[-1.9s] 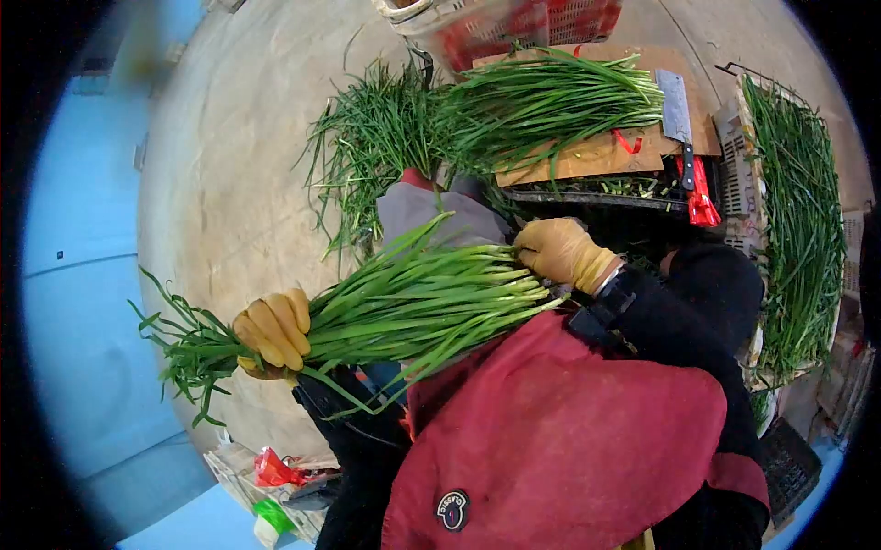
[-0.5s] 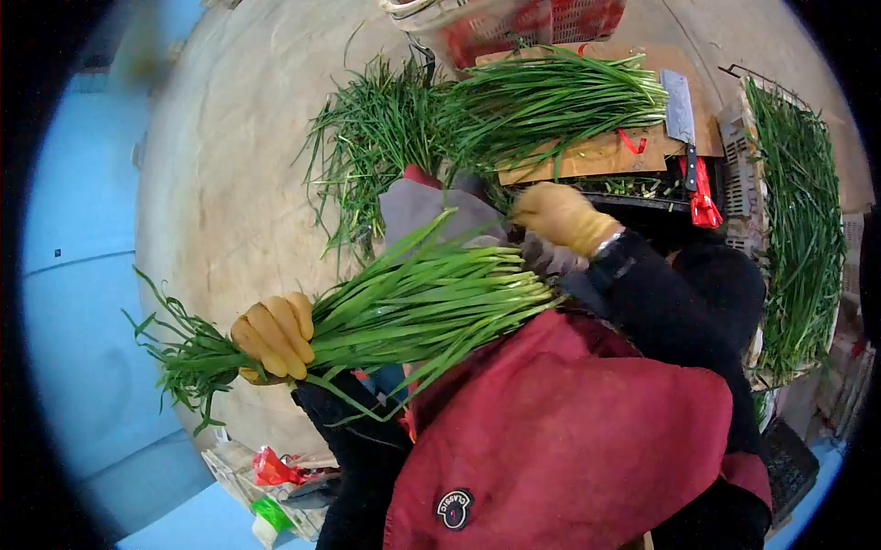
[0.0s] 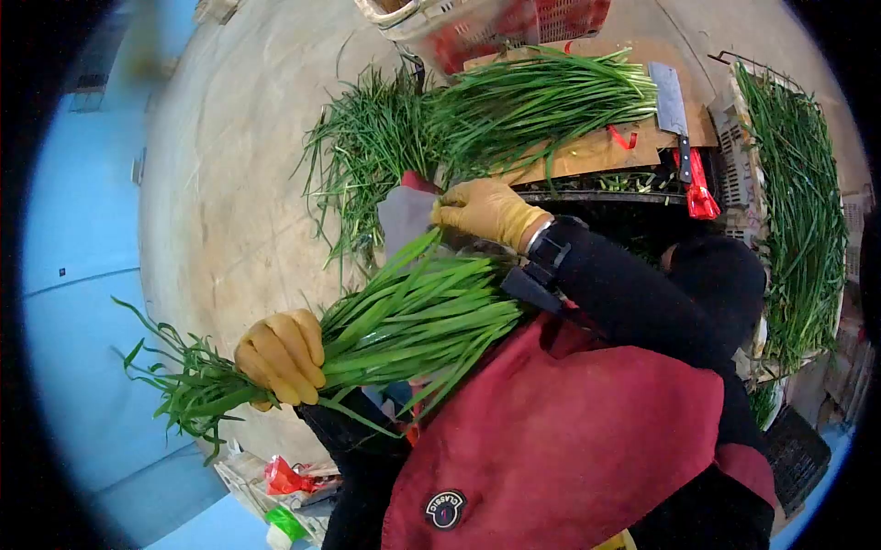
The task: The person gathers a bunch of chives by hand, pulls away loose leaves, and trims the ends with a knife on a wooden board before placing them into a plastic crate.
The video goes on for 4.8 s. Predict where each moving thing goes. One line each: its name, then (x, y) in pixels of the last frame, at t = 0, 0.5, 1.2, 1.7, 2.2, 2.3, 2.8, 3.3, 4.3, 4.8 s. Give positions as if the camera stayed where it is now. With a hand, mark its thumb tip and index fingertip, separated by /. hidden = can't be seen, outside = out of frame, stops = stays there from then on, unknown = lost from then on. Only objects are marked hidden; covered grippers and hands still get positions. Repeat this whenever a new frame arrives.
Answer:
bunch of green chives: (374, 334) (383, 332) (388, 322) (395, 300) (390, 293) (393, 289) (389, 287) (389, 291) (398, 279) (399, 276)
left hand: (268, 410)/(284, 394) (269, 405)/(290, 395) (253, 373)/(279, 376) (273, 332)/(286, 317) (275, 336)/(290, 312) (280, 334)/(295, 311) (283, 333)/(294, 312) (286, 330)/(302, 312) (307, 330)/(328, 308) (315, 327)/(333, 307)
right hand: (437, 218)/(448, 207) (472, 218)/(450, 200) (555, 244)/(550, 241) (594, 262)/(582, 246) (535, 261)/(517, 258) (538, 254)/(524, 249) (514, 246)/(511, 233) (480, 282)/(494, 268) (524, 302)/(519, 281) (516, 322)/(502, 302)

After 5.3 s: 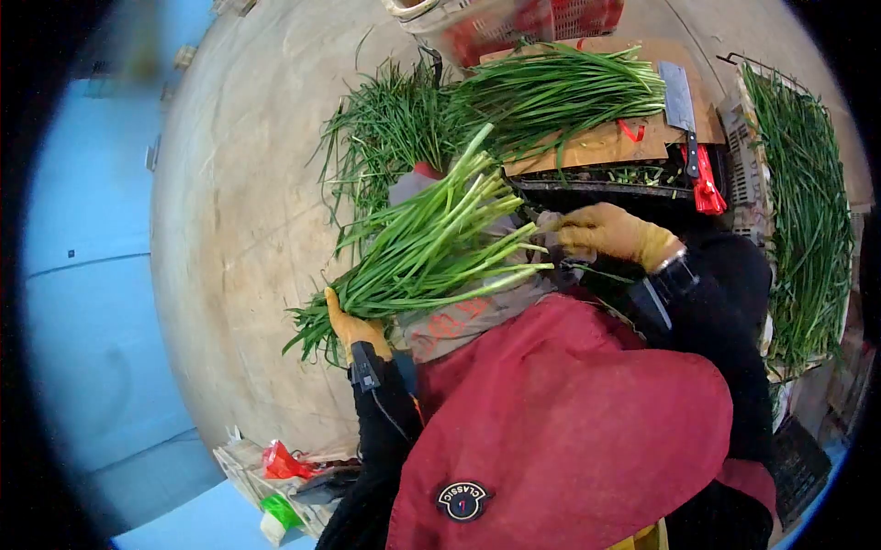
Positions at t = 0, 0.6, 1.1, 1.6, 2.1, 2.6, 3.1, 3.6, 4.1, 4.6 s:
left hand: (326, 290)/(349, 273) (325, 272)/(351, 259) (329, 271)/(355, 255) (319, 271)/(346, 254) (294, 282)/(315, 267) (293, 286)/(311, 268) (291, 288)/(311, 272) (291, 291)/(313, 269) (294, 285)/(312, 266) (307, 276)/(332, 260)
right hand: (563, 241)/(557, 238) (498, 256)/(483, 259) (586, 248)/(579, 237) (553, 224)/(541, 218) (535, 221)/(546, 211) (503, 237)/(514, 227) (495, 230)/(502, 217) (605, 238)/(610, 232) (492, 211)/(478, 201) (537, 215)/(536, 209)

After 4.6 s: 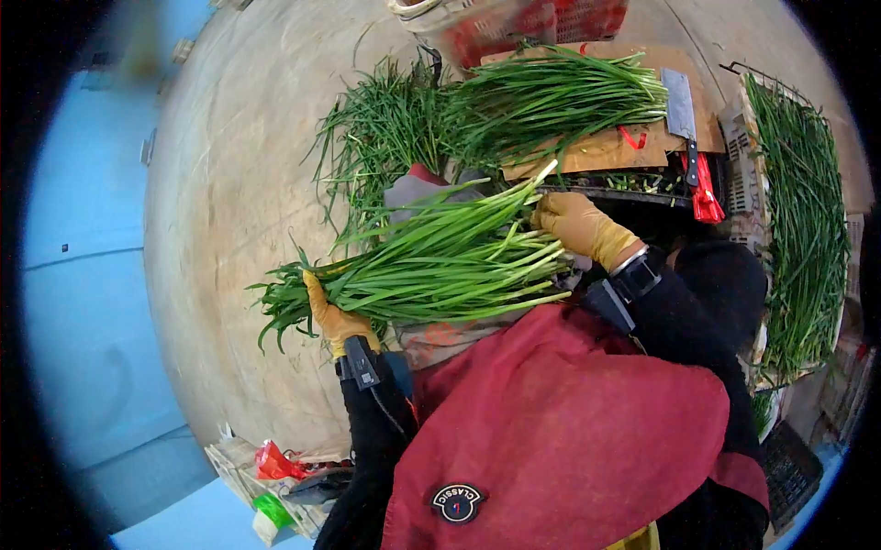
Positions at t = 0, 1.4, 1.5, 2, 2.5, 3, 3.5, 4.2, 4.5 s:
bunch of green chives: (418, 264) (412, 257) (412, 255) (420, 254) (420, 256) (420, 258) (419, 258) (478, 292) (498, 312)
left hand: (303, 279)/(328, 264) (314, 295)/(334, 282) (313, 295)/(332, 281) (312, 295)/(332, 282) (309, 294)/(329, 280) (308, 294)/(329, 279) (301, 299)/(321, 285) (414, 393)/(429, 377) (434, 436)/(457, 403)
right hand: (537, 222)/(536, 216) (501, 252)/(504, 241) (502, 252)/(504, 245) (605, 224)/(602, 215) (535, 247)/(522, 235) (547, 248)/(542, 243) (554, 299)/(548, 282) (631, 204)/(554, 199) (579, 197)/(545, 196)

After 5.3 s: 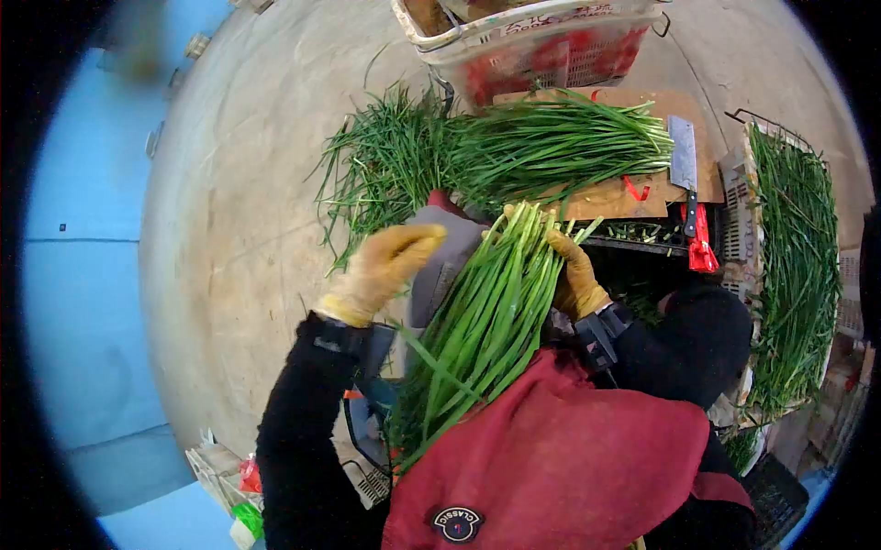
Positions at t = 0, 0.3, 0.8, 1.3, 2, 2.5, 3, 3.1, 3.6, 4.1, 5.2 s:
bunch of green chives: (479, 316) (508, 313) (519, 348) (511, 334) (534, 342) (532, 344) (540, 342) (541, 345) (543, 342) (535, 359) (531, 339)
left hand: (429, 246)/(436, 236) (512, 280)/(497, 222) (542, 340)/(538, 302) (489, 305)/(518, 298) (507, 308)/(532, 303) (518, 310)/(536, 299) (535, 336)/(546, 304) (540, 329)/(553, 303) (547, 346)/(551, 317) (559, 358)/(552, 326) (530, 323)/(539, 291)
right hand: (554, 233)/(512, 215) (572, 248)/(530, 216) (579, 307)/(554, 269) (679, 240)/(643, 211) (628, 296)/(605, 295) (605, 330)/(596, 310) (673, 276)/(656, 266) (610, 323)/(602, 300) (637, 261)/(627, 269) (584, 311)/(569, 295) (590, 286)/(570, 280)

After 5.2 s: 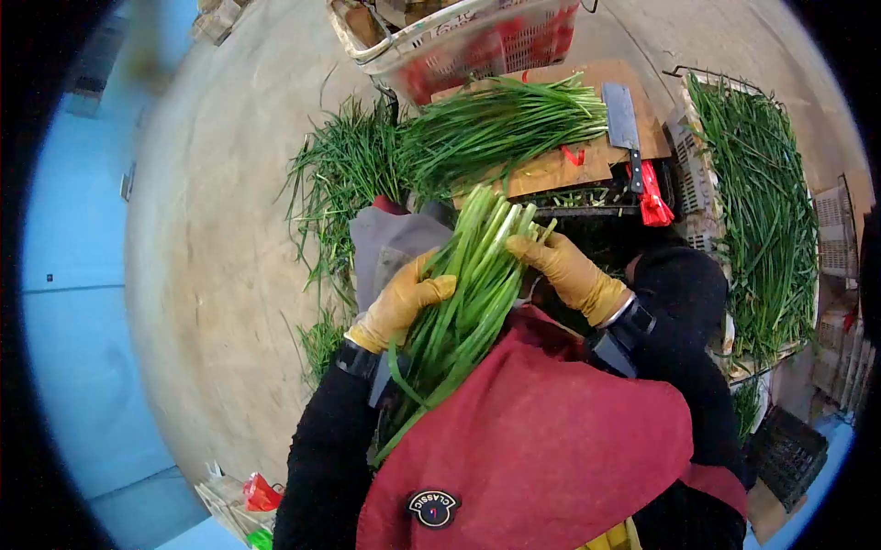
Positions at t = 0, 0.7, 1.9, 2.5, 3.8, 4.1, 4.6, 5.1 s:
bunch of green chives: (465, 297) (470, 297) (478, 290) (480, 289) (483, 290) (482, 290) (476, 286) (474, 279)
left hand: (456, 278)/(468, 253) (446, 292)/(482, 268) (442, 285)/(470, 275) (440, 283)/(468, 271) (450, 288)/(472, 266) (453, 285)/(477, 261) (447, 288)/(472, 268) (474, 272)/(490, 254)
right hand: (511, 237)/(498, 239) (529, 268)/(512, 246) (524, 265)/(507, 241) (655, 194)/(649, 174) (577, 249)/(574, 238) (535, 277)/(533, 267) (589, 233)/(589, 249) (506, 247)/(492, 240)

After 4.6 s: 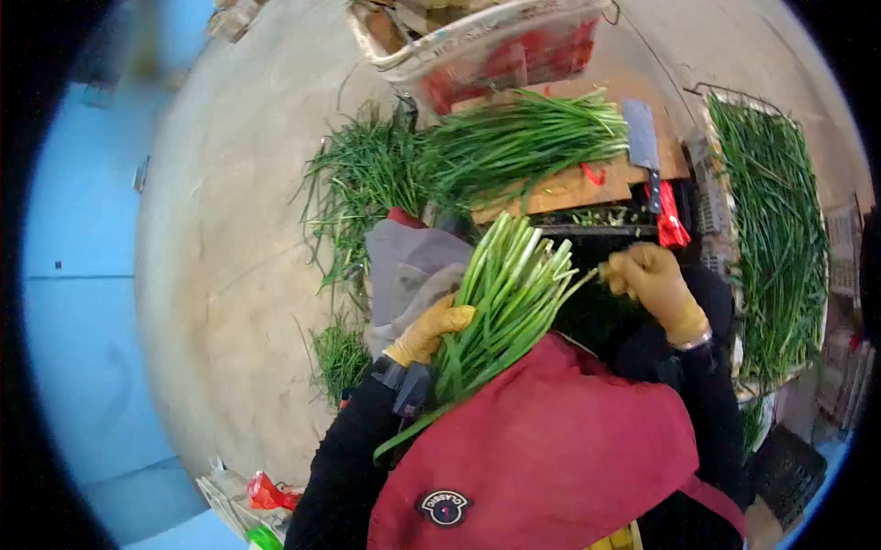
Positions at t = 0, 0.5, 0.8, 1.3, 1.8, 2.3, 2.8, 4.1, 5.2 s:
bunch of green chives: (496, 309) (495, 304) (501, 307) (507, 302) stops
left hand: (469, 312)/(492, 289) (497, 300)/(512, 279) (487, 285)/(500, 276) (516, 303)/(528, 291) (488, 285)/(512, 281) (513, 305)/(525, 293) (512, 300)/(527, 291) (506, 302)/(487, 241) (499, 307)/(512, 291)
right hand: (609, 261)/(607, 275) (527, 272)/(513, 263) (542, 280)/(530, 254) (525, 259)/(537, 263) (798, 210)/(794, 188) (531, 255)/(532, 266) (540, 254)/(543, 269) (534, 290)/(512, 261) (584, 254)/(573, 233)

